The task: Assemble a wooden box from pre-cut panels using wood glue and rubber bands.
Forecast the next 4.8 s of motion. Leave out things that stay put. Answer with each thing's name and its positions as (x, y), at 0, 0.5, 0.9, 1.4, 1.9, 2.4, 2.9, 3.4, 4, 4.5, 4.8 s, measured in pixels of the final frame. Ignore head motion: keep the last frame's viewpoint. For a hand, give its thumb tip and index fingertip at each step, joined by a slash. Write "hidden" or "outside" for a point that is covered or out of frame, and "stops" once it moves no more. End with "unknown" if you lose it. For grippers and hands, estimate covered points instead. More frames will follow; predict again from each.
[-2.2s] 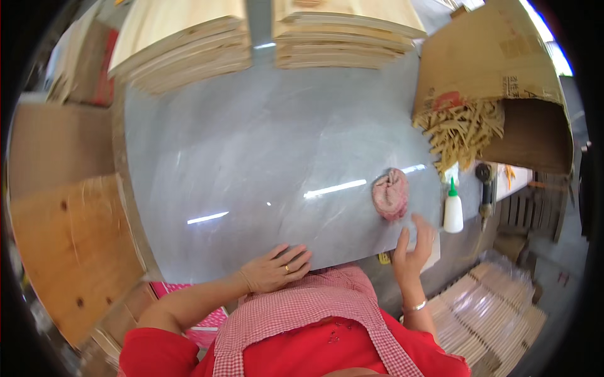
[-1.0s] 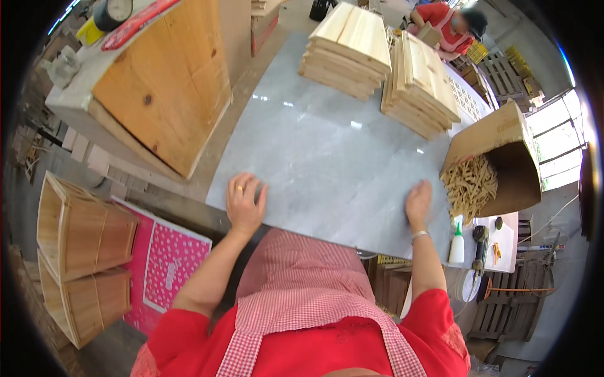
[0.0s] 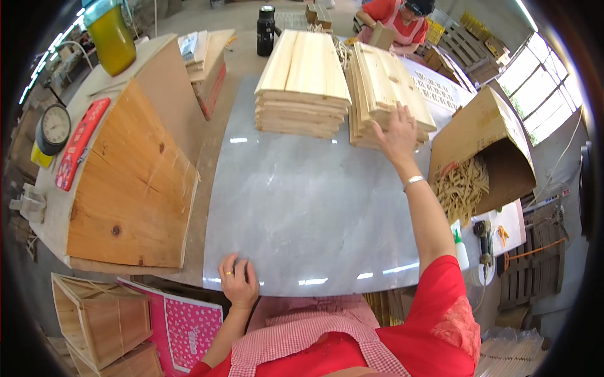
pink cloth: (390, 230) (428, 237) stops
knotty framed wooden panel: (394, 83) (394, 90) (393, 161) (342, 272) (300, 266) (295, 266) (299, 271) (289, 260) (361, 264) (357, 263) (357, 262)
framed wooden panel: hidden hidden hidden hidden hidden hidden (364, 321) (364, 321) (329, 276) (312, 240) (319, 253)
left hand: (247, 265)/(244, 262) (243, 266)/(240, 262) (389, 238)/(385, 217) (306, 305)/(308, 283) (256, 305)/(258, 295) (267, 320)/(252, 306) (258, 330)/(256, 320) (261, 319)/(279, 306) (271, 299)/(262, 279) (280, 306)/(280, 301) (292, 315)/(280, 301)
right hand: (377, 121)/(394, 106) (380, 133)/(395, 126) (352, 220)/(374, 208) (382, 295)/(389, 283) (369, 236)/(372, 226) (316, 187)/(323, 179) (360, 176)/(352, 165) (383, 221)/(381, 209) (400, 221)/(403, 209) (371, 180)/(374, 168) (346, 183)/(351, 170)

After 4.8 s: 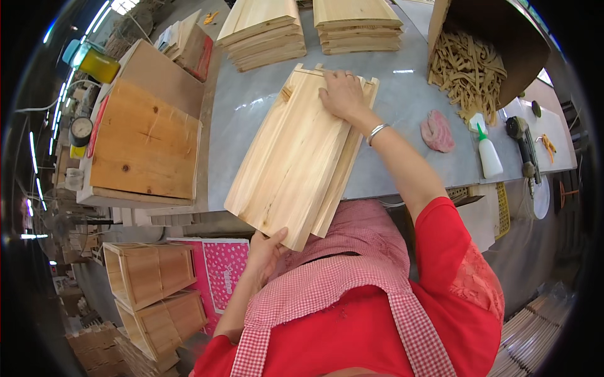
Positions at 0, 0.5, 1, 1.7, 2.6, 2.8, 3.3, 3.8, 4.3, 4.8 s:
framed wooden panel: (293, 156) (303, 156) (299, 153) (298, 150) (323, 163) stops
cross-braced wooden panel: (259, 16) (259, 16) (259, 16) (259, 16) (255, 20) (234, 39) (228, 62) (264, 180) (251, 181) (251, 164)
wide tapered wooden panel: hidden hidden hidden hidden hidden hidden hidden (294, 216) (279, 235) (246, 223)
left hand: (287, 230)/(280, 219) (291, 228)/(280, 216) (284, 214)/(276, 204) (275, 228)/(276, 228) (231, 49)/(229, 54) (201, 78)/(203, 82) (209, 92)/(211, 90) (234, 230)/(241, 217) (229, 235)/(213, 225) (232, 245)/(224, 236)
right hand: (324, 89)/(328, 77) (330, 94)/(336, 86) (331, 87)/(337, 74) (335, 92)/(340, 78) (340, 91)/(344, 76) (336, 90)/(340, 76) (337, 89)/(340, 75) (348, 71)/(346, 58) (278, 81)/(280, 71) (313, 72)/(305, 62)

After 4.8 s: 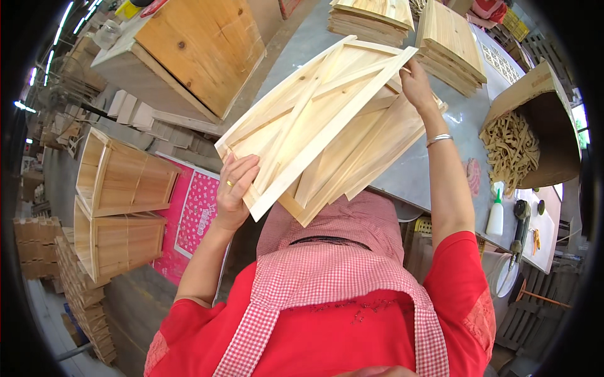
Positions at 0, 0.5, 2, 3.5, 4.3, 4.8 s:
cross-braced wooden panel: (310, 113) (306, 128) (367, 141) stops
wide tapered wooden panel: (332, 165) (332, 165) (313, 127) (323, 115) (316, 117) (337, 119)
left hand: (258, 182)/(258, 168) (273, 190)/(286, 177) (244, 175)/(240, 163) (260, 160)/(260, 151) (253, 163)/(252, 155) (304, 111)/(301, 83)
right hand: (403, 70)/(399, 58) (413, 111)/(414, 92) (378, 88)/(388, 75) (396, 89)/(398, 91) (391, 89)/(394, 92) (399, 95)/(400, 95)

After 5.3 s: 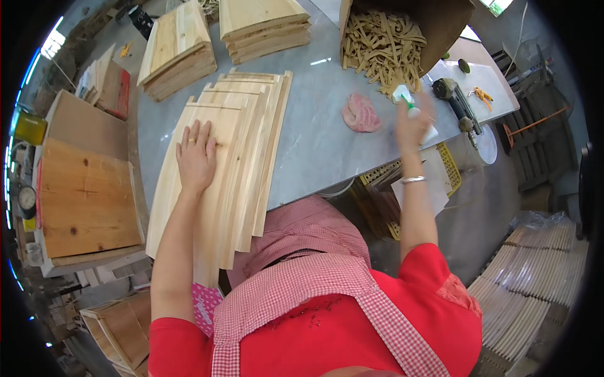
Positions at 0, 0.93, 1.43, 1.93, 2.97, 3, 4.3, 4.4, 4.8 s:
white glue bottle with green nozzle: (423, 125) (272, 57) (257, 59) (304, 59) (290, 65) (289, 64) (212, 89) (199, 92) (225, 94)
right hand: (398, 101)/(414, 93) (278, 57)/(295, 45) (260, 60)/(272, 43) (307, 57)/(319, 47) (294, 60)/(307, 47) (293, 59)/(307, 47) (220, 82)/(237, 68) (207, 87)/(223, 69) (238, 88)/(246, 68)

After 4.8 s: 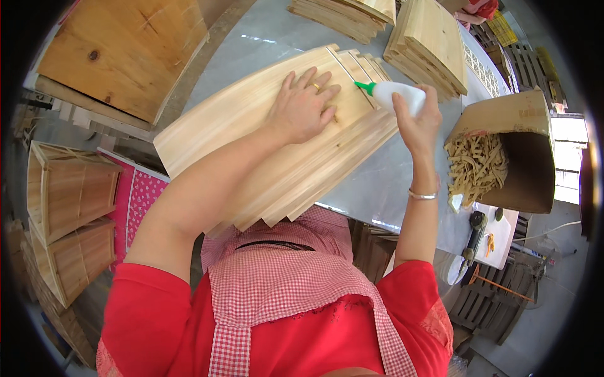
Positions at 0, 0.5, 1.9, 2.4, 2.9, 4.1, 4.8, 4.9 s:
white glue bottle with green nozzle: (395, 96) (415, 145) (274, 238) (397, 177) (417, 142) (293, 235) (423, 139) (425, 139)
left hand: (331, 108)/(337, 88) (331, 106)/(335, 85) (336, 98)/(341, 79) (331, 103)/(335, 82) (328, 104)/(333, 83) (341, 101)/(338, 83) (324, 102)/(329, 83) (325, 103)/(330, 83)
right hand: (395, 95)/(414, 88) (424, 148)/(425, 150) (274, 243)/(294, 225) (405, 182)/(409, 181) (423, 144)/(428, 150) (294, 240)/(311, 222) (427, 140)/(433, 147) (429, 140)/(436, 148)

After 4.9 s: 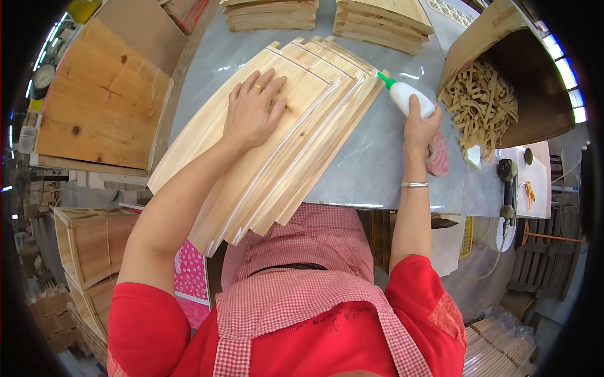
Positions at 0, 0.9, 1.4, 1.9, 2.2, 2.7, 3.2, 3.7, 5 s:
white glue bottle with green nozzle: (410, 98) (323, 231) (313, 234) (418, 140) (431, 111) (427, 93) (429, 95) (415, 108) (327, 235)
cross-braced wooden panel: (295, 146) (295, 146) (295, 146) (299, 146) (297, 142) (282, 144) (283, 144) (281, 139) (281, 137)
wide tapered wooden panel: (244, 143) (244, 143) (244, 143) (240, 147) (241, 142) (233, 138) (233, 138) (232, 140) (227, 138)
left hand: (280, 101)/(280, 81) (286, 95)/(281, 77) (254, 81)/(254, 67) (215, 215)/(234, 202) (227, 210)/(253, 200) (208, 214)/(234, 202) (210, 212)/(234, 200) (214, 209)/(238, 198) (217, 197)/(243, 182)
right hand: (412, 97)/(426, 104) (326, 234)/(342, 217) (316, 236)/(330, 218) (433, 139)/(434, 137) (441, 111)/(442, 116) (434, 87)/(441, 97) (432, 91)/(445, 95) (417, 106)/(433, 102) (330, 240)/(345, 214)

